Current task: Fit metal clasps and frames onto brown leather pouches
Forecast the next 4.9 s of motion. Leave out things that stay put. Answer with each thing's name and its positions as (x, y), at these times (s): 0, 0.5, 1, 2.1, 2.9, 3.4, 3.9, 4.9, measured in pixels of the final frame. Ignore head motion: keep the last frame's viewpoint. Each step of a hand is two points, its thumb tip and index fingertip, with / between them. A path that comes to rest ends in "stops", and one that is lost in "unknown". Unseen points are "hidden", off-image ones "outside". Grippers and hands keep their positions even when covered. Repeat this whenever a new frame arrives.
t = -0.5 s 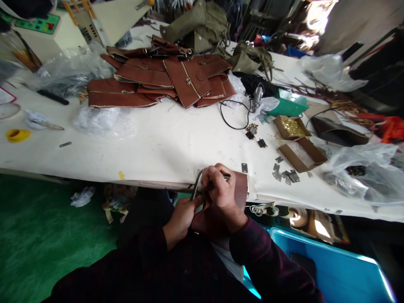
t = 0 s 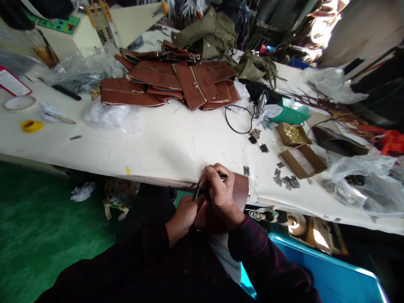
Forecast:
brown leather pouch: (220, 209) (220, 209) (225, 207) (184, 205) (196, 201) (204, 198) (203, 198) (196, 197)
tape-wrapped hand tool: (217, 178) (223, 181) (217, 181) (219, 159) stops
strip of pale tape: hidden hidden hidden hidden (276, 216) (283, 215) (215, 188) hidden
left hand: (209, 194)/(204, 204) (210, 194)/(204, 206) (210, 196)/(205, 206) (176, 203)/(169, 202) unknown
right hand: (209, 165)/(211, 181) (210, 171)/(213, 187) (213, 175)/(213, 190) (257, 202)/(255, 198) (279, 216)/(275, 218) (287, 218)/(278, 222) (219, 189)/(223, 193) (213, 186)/(216, 187)

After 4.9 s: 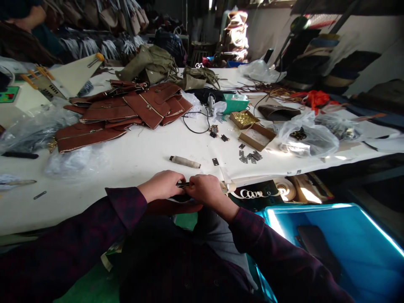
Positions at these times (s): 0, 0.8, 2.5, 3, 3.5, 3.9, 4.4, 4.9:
brown leather pouch: (175, 202) (181, 201) hidden (200, 216) (209, 216) (214, 218) hidden hidden
right hand: (187, 186)/(191, 186) (192, 186)/(197, 188) (246, 184)/(244, 195) (247, 182)/(248, 191) (234, 210)/(235, 203) (238, 212)/(248, 217) unknown

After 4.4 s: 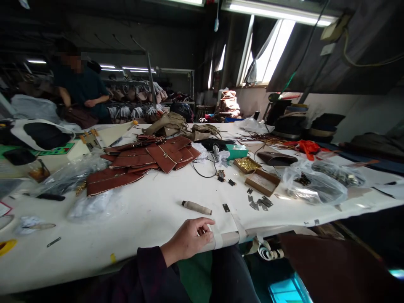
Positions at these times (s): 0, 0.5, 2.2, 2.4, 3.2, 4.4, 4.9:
gold metal clasp: hidden hidden (217, 179) (203, 183) (178, 233) (189, 242) (191, 236)
left hand: (214, 236)/(216, 224) (164, 174)/(163, 175) unknown

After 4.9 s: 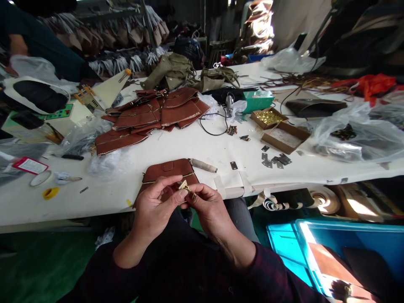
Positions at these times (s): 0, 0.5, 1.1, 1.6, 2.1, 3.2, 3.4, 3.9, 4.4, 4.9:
brown leather pouch: (168, 174) (168, 174) (168, 174) (168, 174) (168, 174) (168, 174) (170, 182) (164, 190) (161, 197) (159, 197)
gold metal clasp: (187, 189) (184, 192) (185, 196) (186, 199) (188, 204) (189, 201) (187, 187) (172, 177) (166, 177) (162, 179)
left hand: (186, 190)/(180, 176) (184, 187)/(182, 184) (183, 206)/(186, 185) (183, 205)/(180, 188) (184, 210)/(187, 214) (185, 214)/(187, 189) (167, 172)/(164, 163) (163, 175)/(158, 170) (156, 180)/(158, 179) (155, 183)/(163, 174)
right hand: (187, 193)/(185, 194) (183, 198)/(186, 192) (185, 203)/(188, 202) (187, 201)/(190, 203) (189, 208)/(193, 209) (190, 204)/(194, 205) (186, 190)/(190, 193) (172, 177)/(175, 180) (166, 178)/(169, 181) (163, 181)/(166, 185)

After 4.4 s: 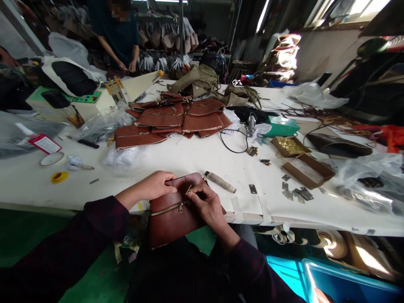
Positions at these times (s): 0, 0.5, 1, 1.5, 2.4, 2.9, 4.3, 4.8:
brown leather pouch: (177, 210) (181, 213) (189, 220) (199, 235) (194, 253) (194, 249) (192, 270) (189, 262)
gold metal clasp: (189, 190) (189, 195) (197, 203) (204, 216) (204, 218) (204, 218) (195, 223) (191, 213)
left hand: (176, 191)/(177, 188) (180, 197)/(188, 187) (186, 207)/(196, 194) (196, 218)/(205, 202) (198, 223)/(210, 212) (196, 222)/(207, 215) (195, 231)/(199, 225) (195, 233)/(202, 221)
right hand: (190, 192)/(191, 195) (190, 197)/(192, 201) (198, 207)/(199, 212) (205, 219)/(207, 225) (206, 220)/(209, 226) (205, 222)/(209, 229) (201, 212)/(205, 203) (193, 215)/(200, 227)

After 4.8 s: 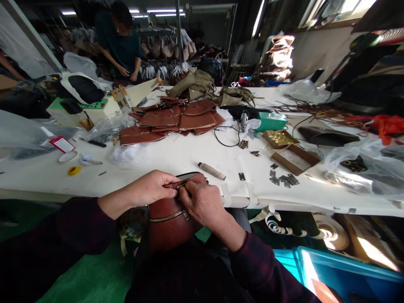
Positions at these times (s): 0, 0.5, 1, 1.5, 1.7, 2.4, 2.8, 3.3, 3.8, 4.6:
brown leather pouch: (175, 215) (175, 216) (172, 207) (161, 184) (169, 189) (189, 191) (190, 193) (188, 193) (187, 191) (184, 192)
gold metal clasp: (180, 186) (182, 186) (178, 182) (169, 193) hidden hidden hidden hidden hidden hidden
small dark metal plate: (242, 176) (242, 176) (242, 176) (242, 176) (242, 176) (242, 176) (242, 176) (242, 176) (242, 176) (204, 194)
left hand: (180, 197)/(188, 192) (183, 193)/(190, 190) (178, 188)/(184, 179) (166, 220)/(166, 185) (175, 244)/(180, 197) (199, 226)/(200, 220) (189, 242)/(204, 216) (196, 230)/(205, 204) (195, 224)/(206, 200) (196, 224)/(204, 199)
right hand: (181, 187)/(187, 197) (183, 186)/(186, 199) (178, 189)/(179, 185) (155, 204)/(167, 192) (176, 208)/(181, 196) (205, 208)/(207, 206) (208, 207)/(209, 206) (208, 206)/(210, 208) (226, 196)/(226, 201) (205, 192)/(207, 190)

